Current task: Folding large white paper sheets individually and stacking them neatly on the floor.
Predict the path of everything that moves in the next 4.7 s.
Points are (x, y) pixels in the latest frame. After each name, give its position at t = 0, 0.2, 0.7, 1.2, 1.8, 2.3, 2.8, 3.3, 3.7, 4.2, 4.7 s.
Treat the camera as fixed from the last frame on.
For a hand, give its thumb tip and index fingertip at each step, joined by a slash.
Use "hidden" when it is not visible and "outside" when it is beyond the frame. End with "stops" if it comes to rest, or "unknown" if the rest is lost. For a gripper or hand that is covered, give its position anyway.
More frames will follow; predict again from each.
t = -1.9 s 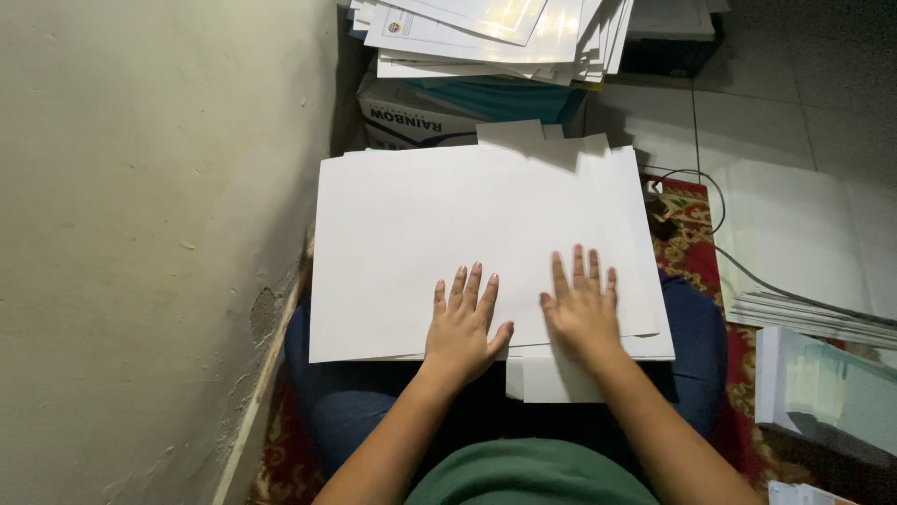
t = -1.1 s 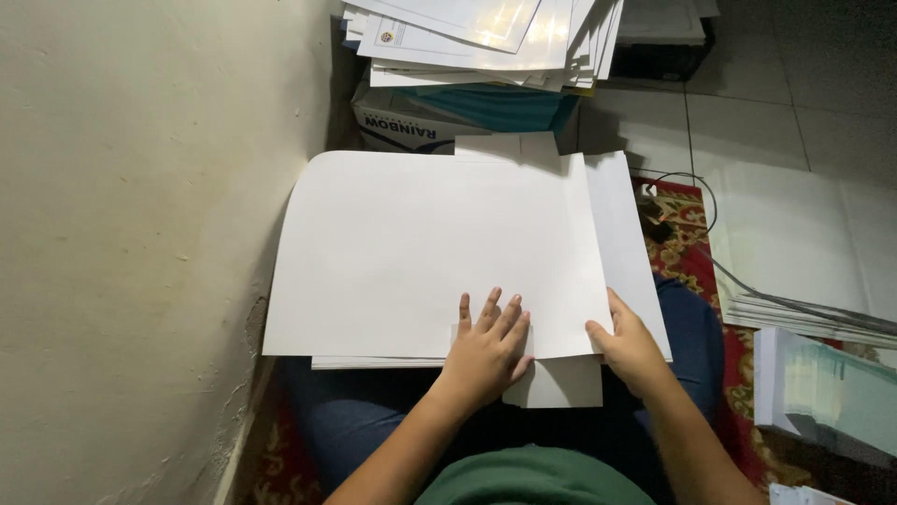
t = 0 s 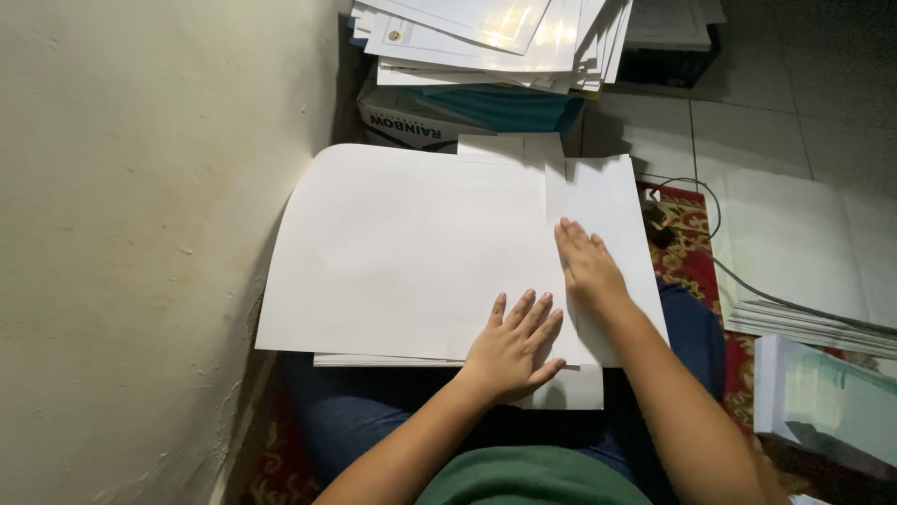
white paper folder sheet with printed cover: (428, 257) (428, 257) (426, 254) (427, 254) (425, 256) (469, 258) (558, 271) (506, 269) stops
left hand: (563, 365)/(561, 313) (563, 366)/(561, 313) (566, 370)/(562, 312) (568, 368)/(563, 313) (570, 366)/(564, 314) (565, 359)/(587, 340) (410, 305)/(412, 287) (406, 243)/(386, 217) (445, 257)/(422, 231) (448, 255)/(422, 228) (455, 254)/(419, 229)
right hand: (573, 263)/(555, 231) (574, 257)/(559, 226) (571, 224)/(559, 196) (574, 266)/(562, 235) (566, 196)/(554, 168) (647, 242)/(634, 232) (691, 244)/(688, 227) (594, 260)/(612, 239) (503, 280)/(500, 267) (524, 229)/(538, 201) (561, 246)/(590, 219)

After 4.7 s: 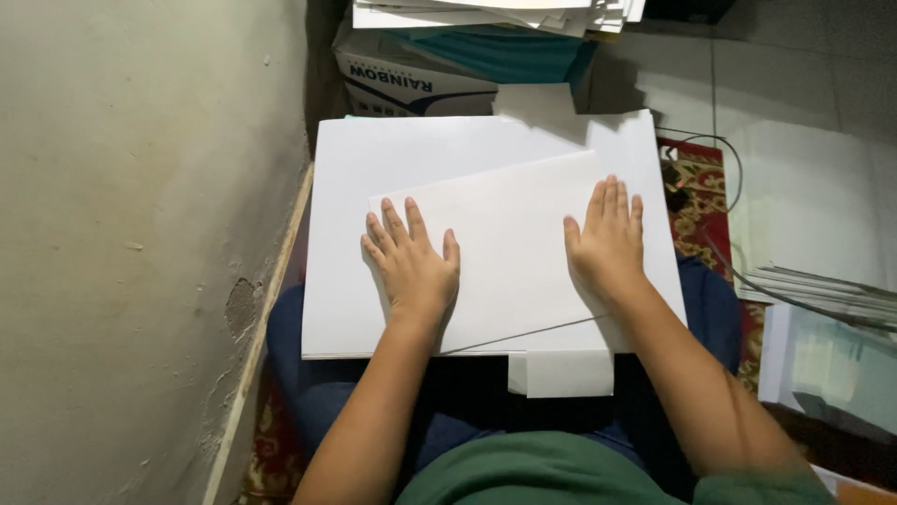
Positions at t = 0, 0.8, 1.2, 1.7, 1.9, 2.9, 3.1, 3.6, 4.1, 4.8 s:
white paper folder sheet with printed cover: (502, 252) (503, 261) (503, 260) (505, 261) (507, 263) (502, 260) (507, 265) (501, 255) (503, 274) (499, 260)
left hand: (449, 233)/(408, 205) (447, 232)/(415, 202) (458, 232)/(421, 201) (465, 320)/(437, 275) (464, 311)/(418, 269) (455, 231)/(410, 201) (446, 260)/(395, 231) (476, 239)/(452, 200) (434, 254)/(389, 227) (469, 217)/(424, 187)
right hand: (567, 220)/(599, 188) (557, 202)/(587, 170) (480, 216)/(495, 177) (546, 197)/(571, 164) (574, 218)/(594, 185) (541, 190)/(573, 158) (571, 210)/(603, 179) (476, 224)/(487, 185) (577, 229)/(604, 195) (517, 223)/(543, 187)

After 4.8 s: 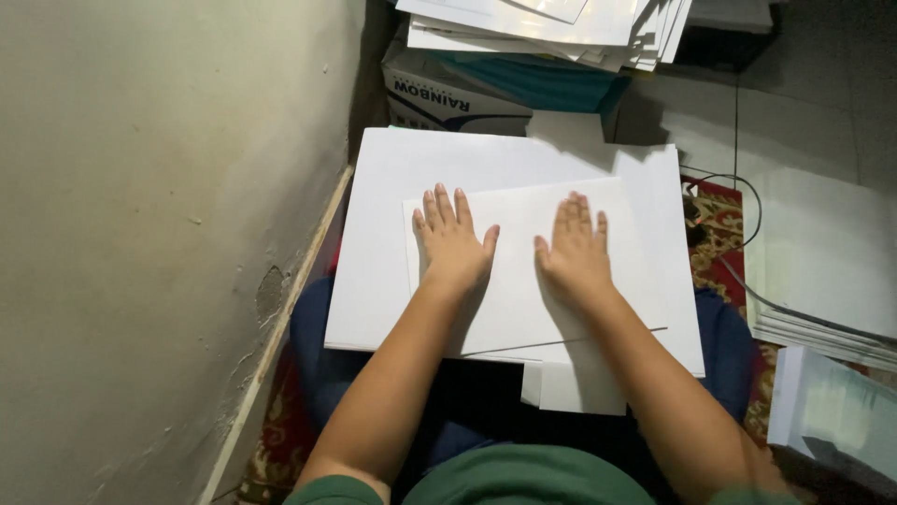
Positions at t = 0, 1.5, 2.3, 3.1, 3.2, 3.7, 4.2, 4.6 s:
white paper folder sheet with printed cover: (526, 269) (472, 193) outside outside stops
bluish-white paper folder sheet: (498, 161) (498, 161) (498, 161) (498, 161) (498, 161) (525, 255) (519, 246) (515, 247)
left hand: (497, 229)/(455, 198) (440, 303)/(443, 276) (490, 285)/(512, 278) (530, 324)/(536, 286) (529, 324)/(536, 287) (528, 321)/(534, 290) (547, 329)/(539, 304) (548, 329)/(557, 299)
right hand: (541, 239)/(568, 208) (604, 316)/(600, 276) (652, 18)/outside (562, 412)/(564, 355) (574, 407)/(566, 358) (595, 371)/(585, 374) (580, 308)/(593, 316) (565, 317)/(576, 289)

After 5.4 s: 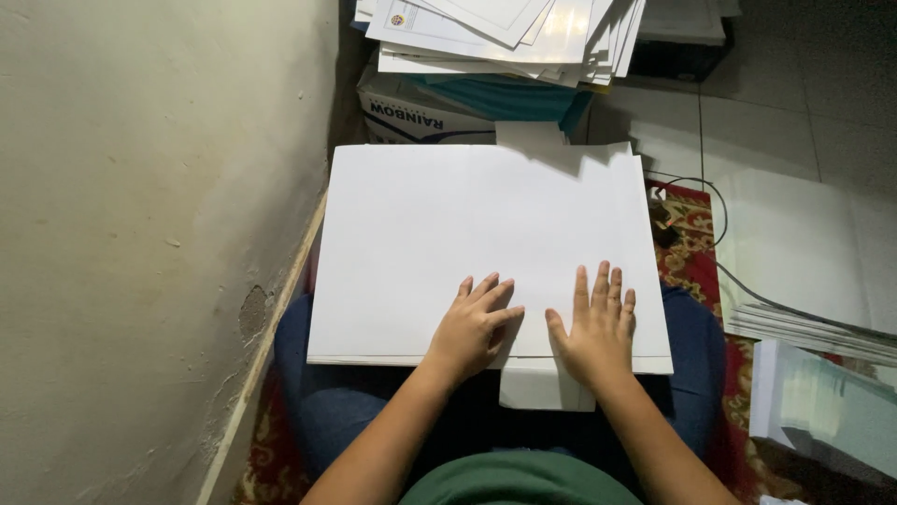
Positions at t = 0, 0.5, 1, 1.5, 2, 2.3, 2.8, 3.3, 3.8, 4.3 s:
bluish-white paper folder sheet: (488, 252) (489, 252) (493, 253) (484, 251) (445, 228) (391, 258) (378, 253) stops
left hand: (504, 329)/(525, 311) (509, 321)/(516, 294) (533, 348)/(536, 302) (531, 353)/(543, 322) (508, 329)/(519, 317) (489, 350)/(497, 317) (503, 345)/(519, 315) stops
right hand: (547, 310)/(579, 269) (530, 306)/(558, 265) (535, 302)/(560, 260) (637, 303)/(658, 281) (614, 350)/(631, 294) (557, 352)/(540, 296) (526, 300)/(526, 264) (520, 303)/(529, 265) (513, 243)/(521, 211) (516, 261)/(523, 227)

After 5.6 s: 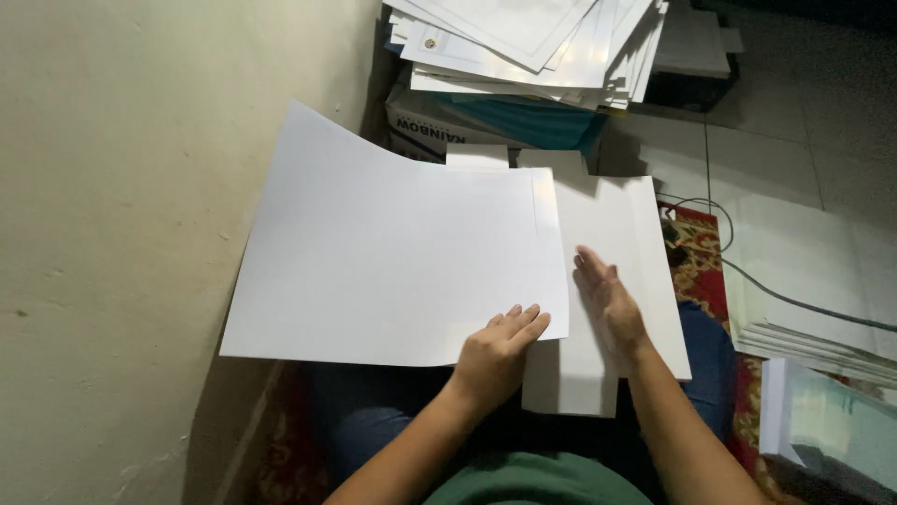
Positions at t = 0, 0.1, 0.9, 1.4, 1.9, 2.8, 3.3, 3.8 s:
bluish-white paper folder sheet: (409, 261) (445, 262) (526, 269) (516, 273) (520, 277) (519, 280) (509, 278) (512, 282)
left hand: (529, 339)/(551, 321) (533, 348)/(559, 335) (417, 232)/(404, 215) (491, 259)/(469, 231) (485, 255)/(470, 229) (466, 251)/(440, 223) (479, 236)/(467, 209) (432, 255)/(410, 228)
right hand: (606, 267)/(581, 249) (621, 268)/(607, 249) (631, 269)/(639, 252) (572, 283)/(588, 258) (530, 265)/(553, 236) (588, 281)/(615, 250) (497, 236)/(519, 200) (577, 249)/(602, 220)

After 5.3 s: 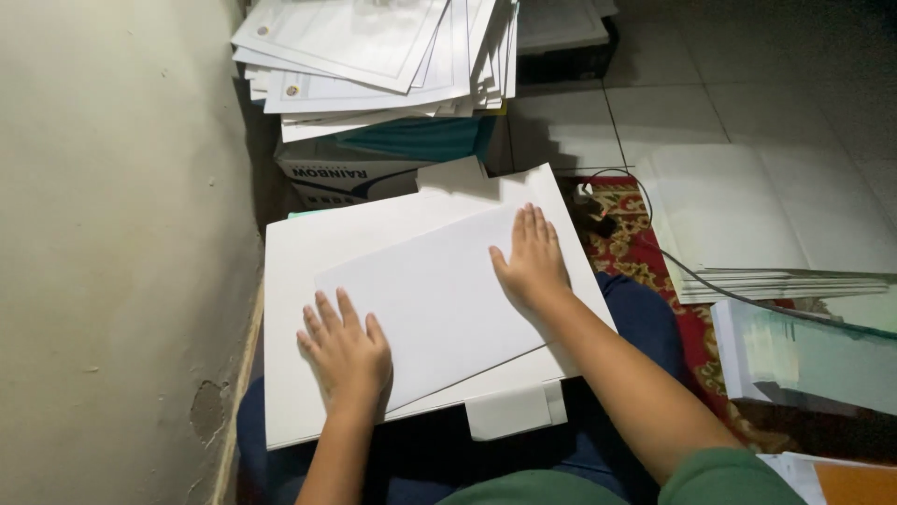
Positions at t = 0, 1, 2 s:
left hand: (371, 319)/(338, 294) (407, 252)/(392, 227) (414, 380)/(388, 343)
right hand: (490, 248)/(520, 215) (432, 248)/(446, 208) (531, 316)/(560, 280)

